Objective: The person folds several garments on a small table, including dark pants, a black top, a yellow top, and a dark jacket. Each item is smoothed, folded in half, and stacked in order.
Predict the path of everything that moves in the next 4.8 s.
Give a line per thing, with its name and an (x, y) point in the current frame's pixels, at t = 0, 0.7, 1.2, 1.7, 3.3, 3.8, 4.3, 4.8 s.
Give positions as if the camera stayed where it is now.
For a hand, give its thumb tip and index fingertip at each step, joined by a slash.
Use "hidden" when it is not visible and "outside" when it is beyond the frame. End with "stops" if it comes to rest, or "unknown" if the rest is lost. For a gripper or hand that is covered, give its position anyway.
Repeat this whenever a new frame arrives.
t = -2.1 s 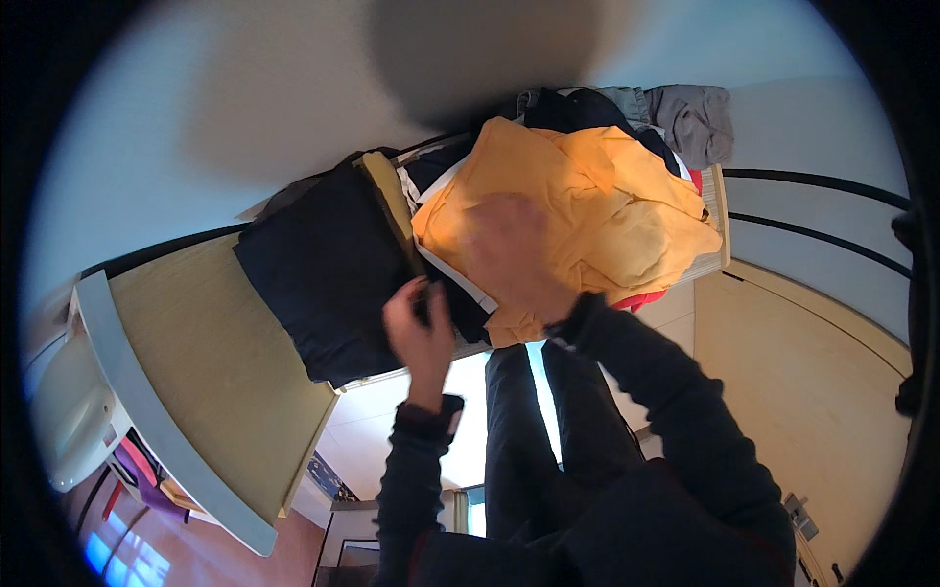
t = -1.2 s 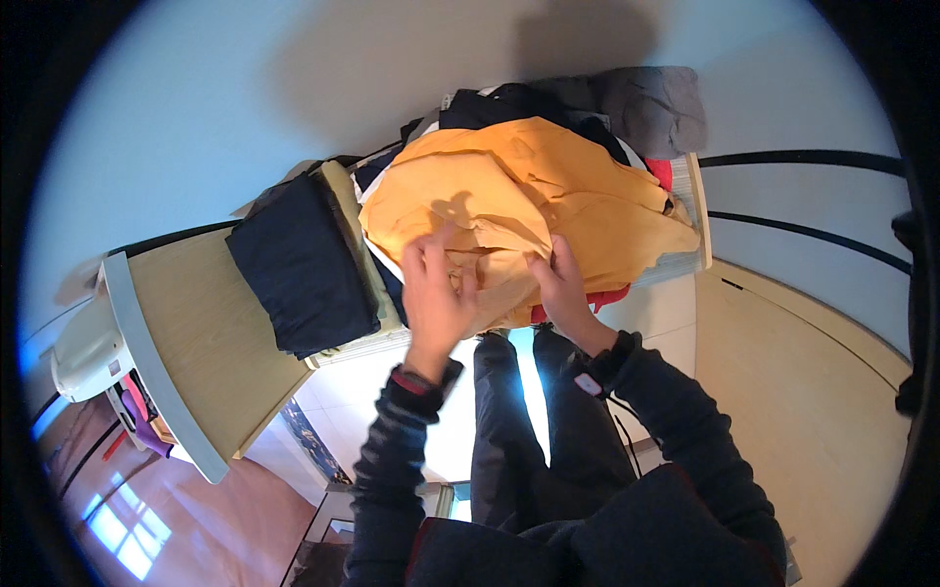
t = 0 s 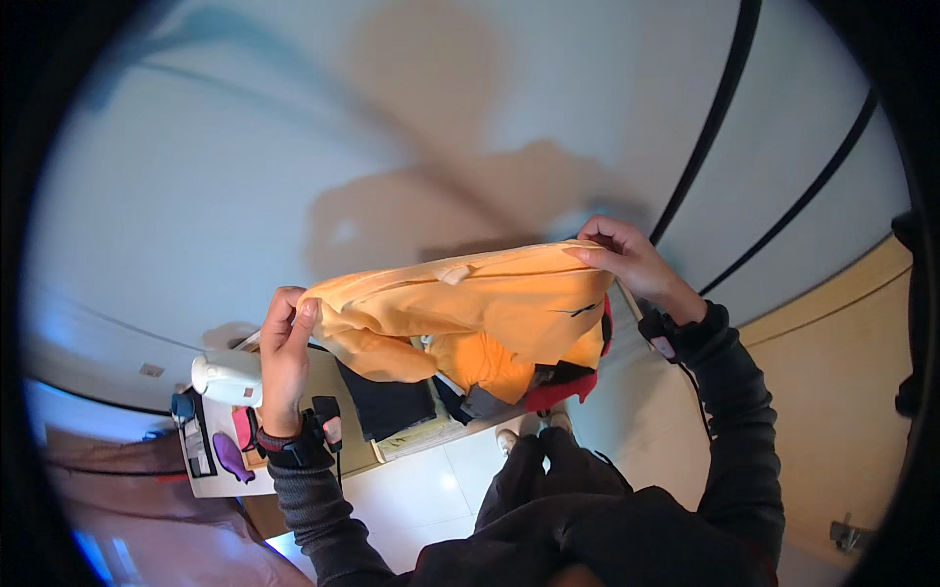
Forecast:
light yellow top: (455, 305) (359, 376) (363, 374) (354, 391) (451, 381) (433, 327) (444, 269) (458, 273)
left hand: (307, 301)/(317, 312) (204, 349)/(222, 357) (214, 383)/(226, 377) (196, 389)/(210, 382) (383, 354)/(378, 324) (366, 378)/(330, 344) (382, 364)/(368, 339) (429, 357)/(414, 360)
right hand: (573, 252)/(578, 251) (449, 312)/(473, 300) (459, 261)/(459, 260) (449, 363)/(448, 336) (395, 305)/(381, 341) (395, 213)/(379, 228) (402, 135)/(368, 162) (404, 122)/(379, 154)

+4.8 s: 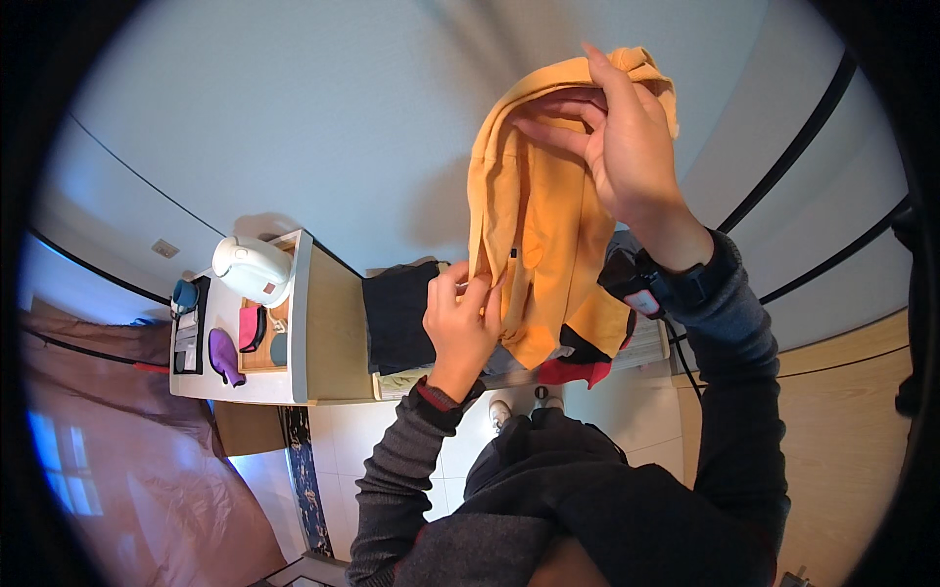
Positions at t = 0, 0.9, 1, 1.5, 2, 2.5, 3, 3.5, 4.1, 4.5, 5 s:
light yellow top: (546, 213) (369, 207) (338, 215) (489, 262) (539, 313) (520, 318) (502, 317) stops
left hand: (501, 281)/(487, 279) (195, 281)/(192, 294) (159, 300)/(157, 314) (512, 380)/(489, 378) (616, 392)/(616, 383) (602, 385)/(602, 377) (430, 352)/(424, 367) (422, 352)/(417, 366) (417, 353)/(416, 362) stops
right hand: (598, 57)/(556, 72) (423, 41)/(412, 57) (392, 39)/(377, 55) (571, 154)/(548, 156) (627, 269)/(615, 268) (629, 298)/(633, 291) (509, 352)/(508, 345) (500, 356)/(498, 348) (495, 352)/(493, 348) stops

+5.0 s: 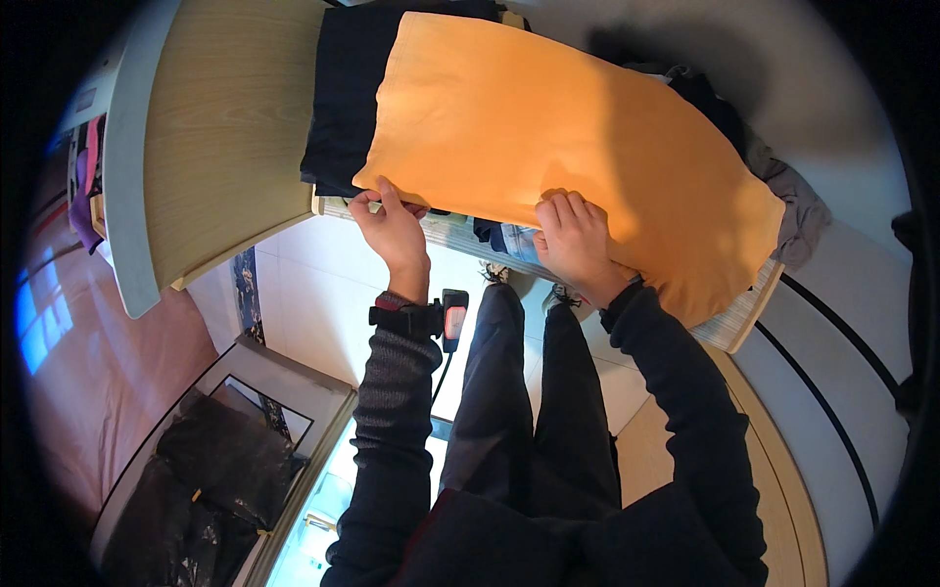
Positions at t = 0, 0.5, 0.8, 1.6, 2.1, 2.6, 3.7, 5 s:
light yellow top: (558, 141) (560, 146) (571, 171) (571, 171) (571, 171) (570, 181) (562, 180) (573, 173)
left hand: (381, 178)/(380, 193) (394, 186)/(371, 192) (459, 164)/(429, 131) (606, 110)/(588, 64) (620, 309)/(607, 290) (630, 306)/(613, 284) (621, 310)/(612, 296) (656, 235)/(640, 216)
right hand: (542, 227)/(540, 214) (561, 237)/(553, 210) (585, 221)/(613, 174) (710, 214)/(723, 185) (709, 300)/(723, 281) (714, 293)/(721, 299) (725, 271)/(743, 253) (723, 264)/(734, 260)

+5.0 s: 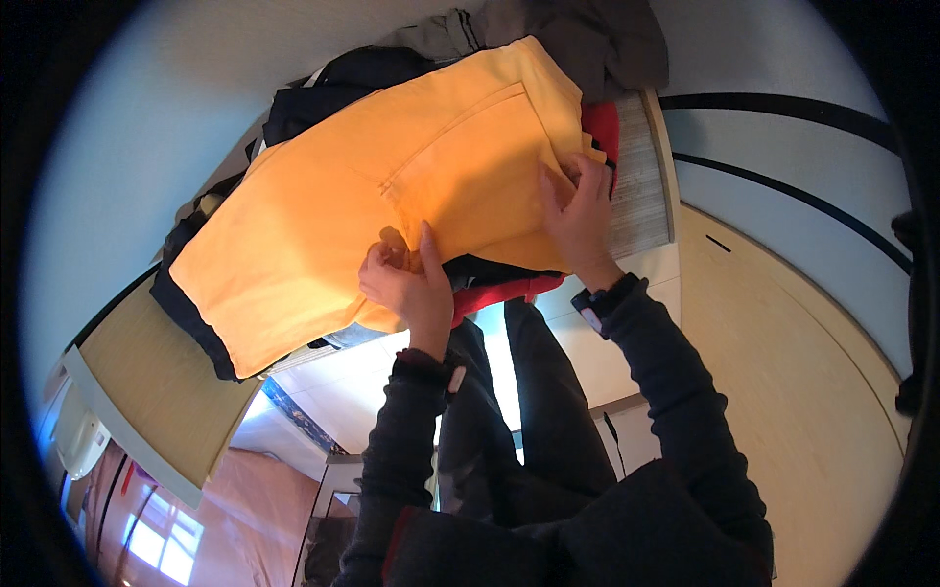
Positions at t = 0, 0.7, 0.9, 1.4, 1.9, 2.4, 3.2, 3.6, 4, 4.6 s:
light yellow top: (397, 198) (399, 203) (390, 207) (356, 228) (318, 244) (320, 243) (306, 255) stops
left hand: (426, 231)/(391, 237) (489, 234)/(467, 194) (504, 204)/(484, 161) (438, 220)/(415, 164) (286, 275)/(285, 253) (275, 253)/(284, 249) (238, 238)/(239, 233) (239, 227)/(240, 227) (303, 235)/(270, 208) (364, 305)/(307, 283)
right hand: (542, 175)/(557, 155) (598, 208)/(605, 209) (576, 204)/(580, 205) (515, 212)/(535, 169) (326, 325)/(324, 304) (335, 193)/(317, 155) (354, 128)/(368, 111) (344, 121)/(349, 89) (357, 175)/(343, 125) (425, 228)/(431, 197)

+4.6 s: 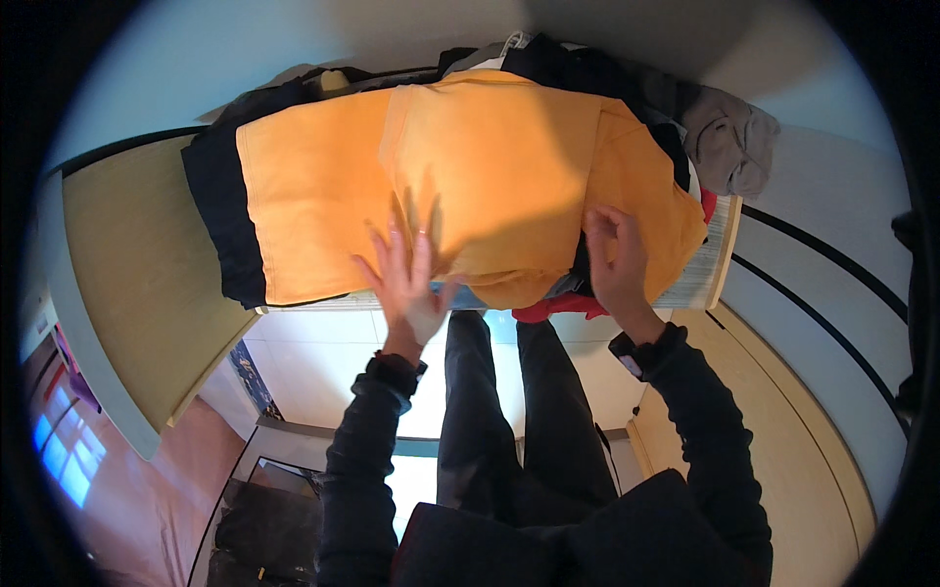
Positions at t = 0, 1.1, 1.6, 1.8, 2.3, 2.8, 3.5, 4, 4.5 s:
light yellow top: (419, 198) (297, 182) (321, 191) (321, 192) (324, 196) (298, 204) (312, 205) (339, 194) (345, 190)
left hand: (465, 270)/(428, 222) (333, 287)/(292, 268) (299, 248)/(298, 233) (292, 245)/(297, 229) (301, 257)/(317, 223) (352, 267)/(346, 236) (294, 258)/(309, 218) (319, 288)/(318, 290) (372, 277)/(396, 276)
right hand: (582, 226)/(595, 203) (235, 258)/(267, 239) (358, 119)/(372, 104) (339, 105)/(356, 87) (337, 96)/(353, 80) (265, 122)/(294, 114) (299, 167)/(275, 135) (336, 171)/(325, 134) (404, 236)/(418, 244)

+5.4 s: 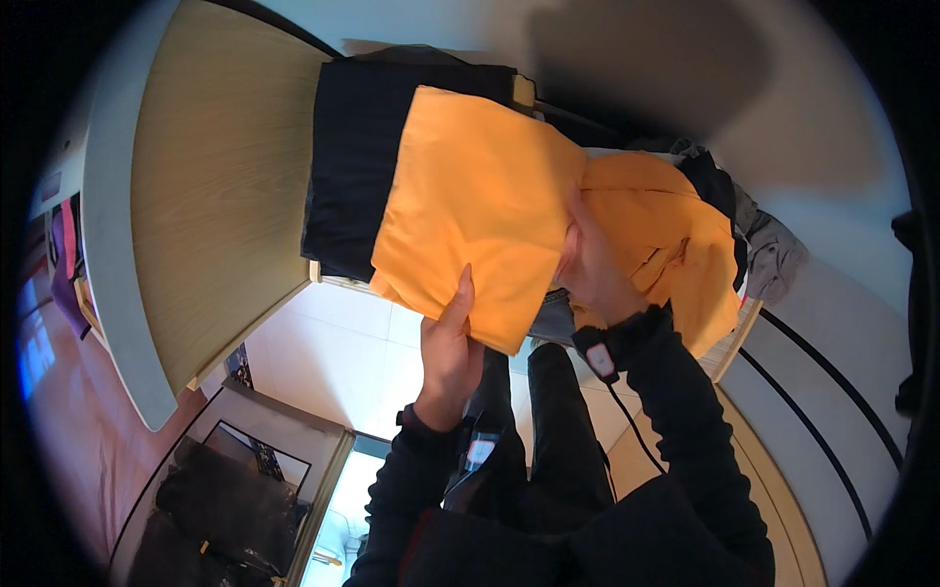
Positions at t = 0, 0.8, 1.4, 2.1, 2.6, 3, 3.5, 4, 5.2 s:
light yellow top: (477, 213) (358, 163) (404, 160) stops
orange-yellow top: (654, 235) (654, 235) (654, 235) (654, 235) (654, 235) (664, 257) (701, 289) (715, 304) (801, 445)
left hand: (462, 280)/(466, 258) (379, 254)/(386, 226) (372, 281)/(347, 269) (394, 160)/(374, 113) (474, 182)/(457, 151) (554, 240)/(533, 237) (626, 314)/(608, 276) (655, 277)/(689, 252) (817, 366)/(805, 352)
right hand: (559, 196)/(534, 202) (454, 54)/(427, 67) (461, 131)/(484, 85) (400, 244)/(441, 171) (529, 207)/(549, 175) (587, 220)/(602, 206) (682, 290)/(657, 271) (654, 325)/(682, 311) (798, 400)/(792, 391)

